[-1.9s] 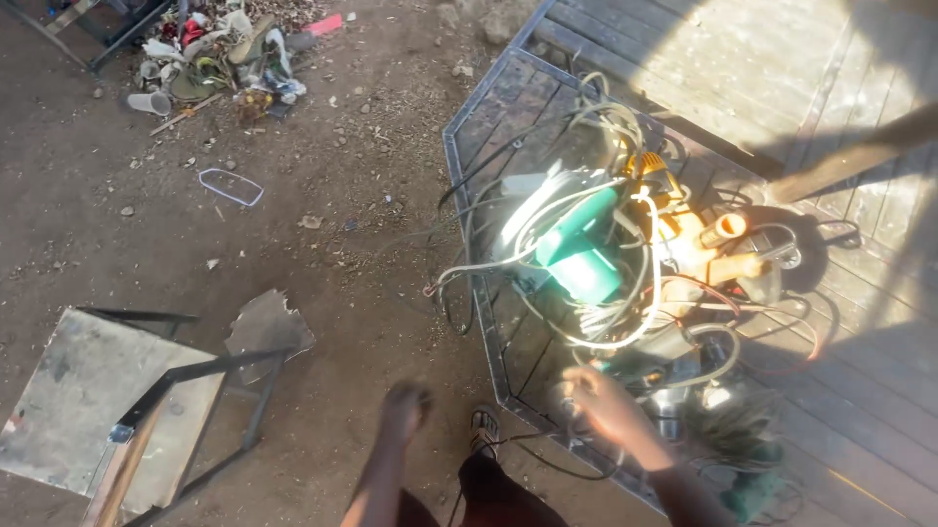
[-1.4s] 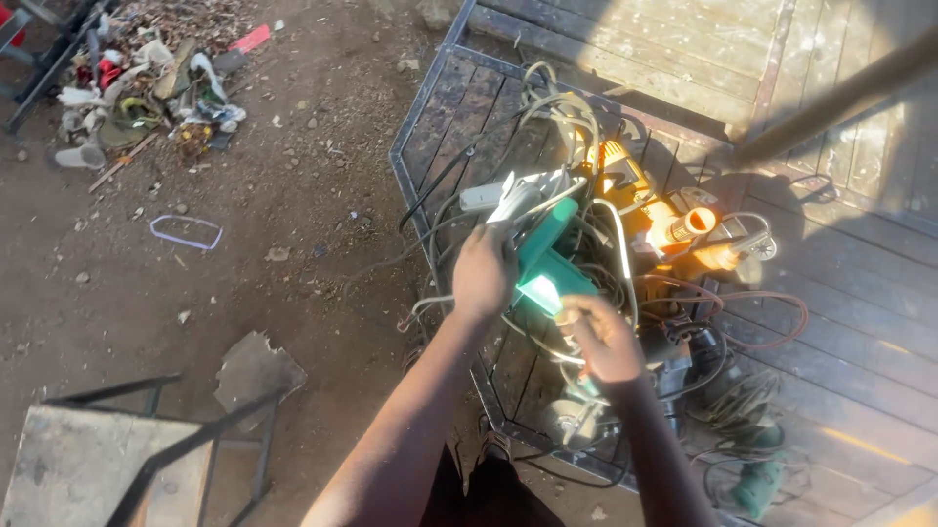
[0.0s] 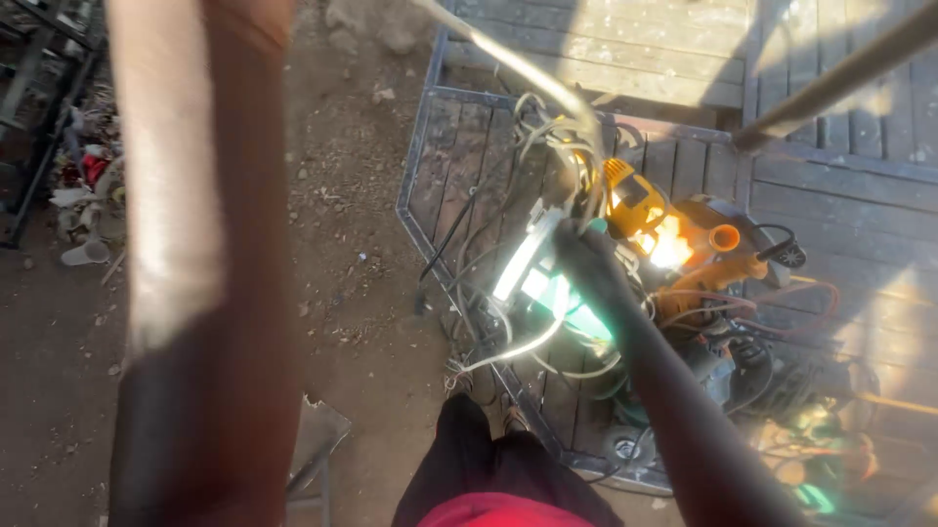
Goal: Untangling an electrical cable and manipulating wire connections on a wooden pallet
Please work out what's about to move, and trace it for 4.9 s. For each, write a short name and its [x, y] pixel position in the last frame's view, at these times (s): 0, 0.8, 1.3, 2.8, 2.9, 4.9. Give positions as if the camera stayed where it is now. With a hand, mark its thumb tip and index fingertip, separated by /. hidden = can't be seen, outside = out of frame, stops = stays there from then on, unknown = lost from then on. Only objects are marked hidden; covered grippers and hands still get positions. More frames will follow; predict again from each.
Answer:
green circular saw: [557, 281] [595, 362] [595, 362] [595, 306] [591, 297] [575, 299]
white electrical cable: [506, 62] [512, 353] [376, 392] [484, 402] [493, 403] hidden
left hand: outside [435, 324]/[459, 341] [177, 453]/[228, 481] [484, 410]/[494, 430] [496, 413]/[505, 431] unknown
right hand: [562, 235]/[563, 254] [561, 354]/[533, 336] [590, 320]/[587, 344] [565, 271]/[596, 246] [571, 268]/[587, 261] [587, 248]/[589, 242]

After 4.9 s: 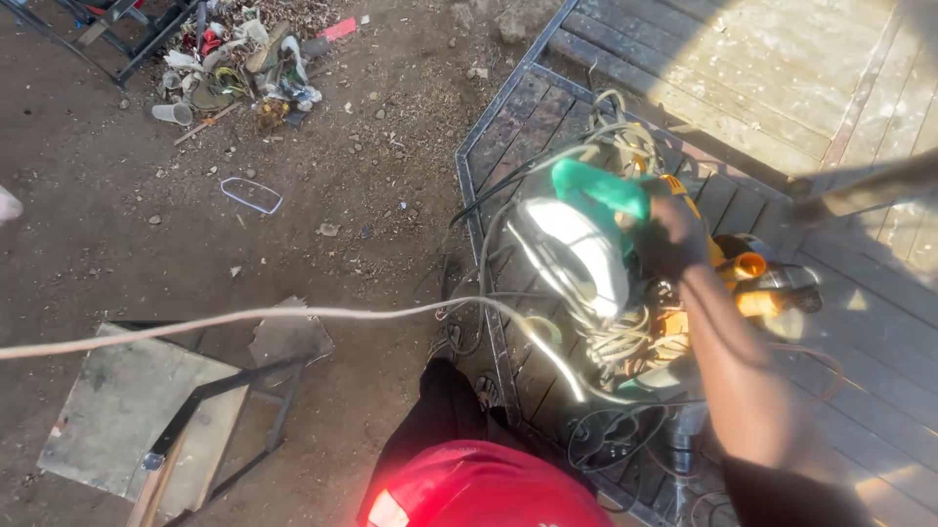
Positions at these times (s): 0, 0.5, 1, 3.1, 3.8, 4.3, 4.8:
green circular saw: [589, 242] [559, 239] [572, 223] hidden hidden hidden hidden
right hand: [616, 217]/[620, 214] [569, 214]/[578, 193] [576, 163]/[582, 141] unknown

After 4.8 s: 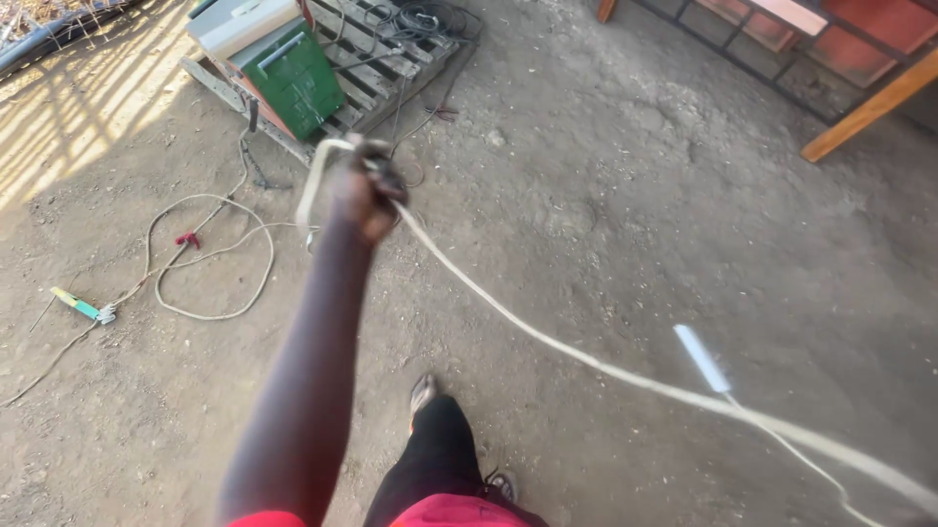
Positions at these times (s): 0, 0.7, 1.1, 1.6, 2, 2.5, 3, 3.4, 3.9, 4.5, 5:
white electrical cable: [550, 340] [499, 115] [484, 49] outside outside outside outside outside outside outside outside
left hand: [385, 141]/[373, 159] [487, 91]/[514, 118] outside outside outside outside outside outside outside outside outside
right hand: [836, 502]/[862, 462] [493, 106]/[489, 122] [571, 126]/[574, 132] outside outside outside outside outside outside outside outside

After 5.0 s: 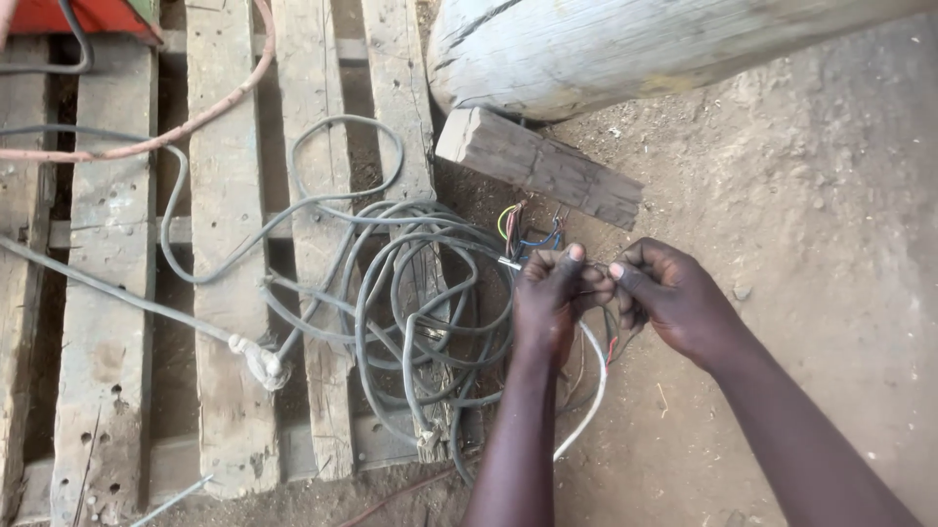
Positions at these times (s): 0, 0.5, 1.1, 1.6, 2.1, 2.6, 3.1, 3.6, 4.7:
white electrical cable: [601, 373] [591, 392] [476, 373] [473, 362] [481, 358] [480, 355] [491, 357] [491, 349] [484, 351]
left hand: [579, 249]/[581, 258] [574, 228]/[585, 261] [555, 227]/[543, 229] [543, 215]/[535, 220] [555, 209]/[540, 213] [551, 212]/[546, 215] [550, 208]/[545, 212] [547, 218]/[549, 223] [546, 225]/[545, 241]
right hand: [616, 270]/[612, 277] [613, 264]/[607, 272] [577, 246]/[572, 245] [550, 232]/[544, 211] [549, 226]/[543, 206] [543, 219]/[540, 203] [559, 215]/[558, 209] stops

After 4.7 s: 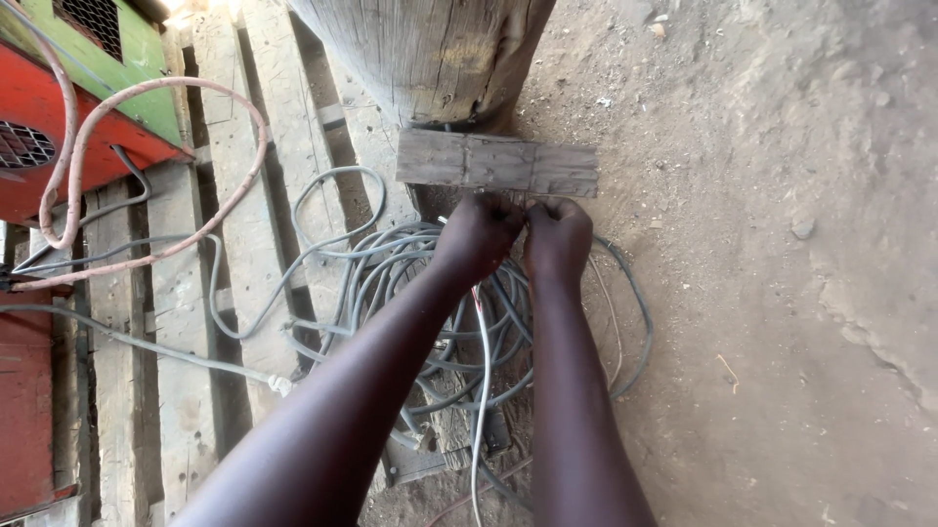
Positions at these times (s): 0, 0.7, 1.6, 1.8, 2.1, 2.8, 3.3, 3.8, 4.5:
left hand: [514, 216]/[518, 231] [531, 213]/[518, 213] [514, 204]/[514, 203] [508, 203]/[510, 199] [510, 209]/[510, 198] [533, 214]/[521, 224] [514, 206]/[511, 206] [512, 204]/[513, 207] [505, 213]/[510, 217]
right hand: [529, 200]/[532, 201] [523, 220]/[524, 197] [525, 219]/[527, 203] [528, 213]/[528, 209] [529, 200]/[525, 203] [529, 221]/[524, 197] [523, 214]/[528, 208] [497, 217]/[524, 209] [520, 212]/[522, 204]

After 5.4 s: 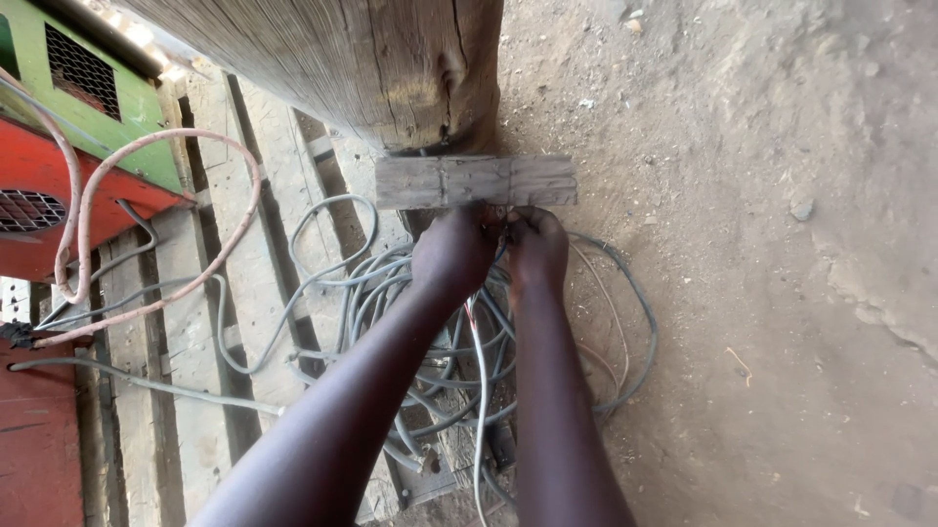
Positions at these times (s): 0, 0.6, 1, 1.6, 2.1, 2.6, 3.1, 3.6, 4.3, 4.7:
white electrical cable: [482, 363] [482, 366] [482, 364] [485, 363] [485, 368] [484, 341] [492, 346] [472, 370] [471, 391] [499, 389]
left hand: [493, 224]/[497, 228] [491, 233]/[495, 236] [491, 235]/[494, 240] [480, 224]/[497, 214] [502, 236]/[511, 226] [467, 215]/[477, 213] [460, 279]/[468, 272] [452, 300]/[458, 283] [441, 325]/[463, 324] [405, 303]/[413, 294]
right hand: [513, 218]/[510, 210] [503, 223]/[509, 214] [509, 219]/[515, 210] [505, 215]/[520, 225] [506, 227]/[514, 234] [544, 230]/[544, 236] [469, 301]/[470, 291] [459, 320]/[458, 309] [457, 360]/[477, 315] [487, 358]/[492, 344]

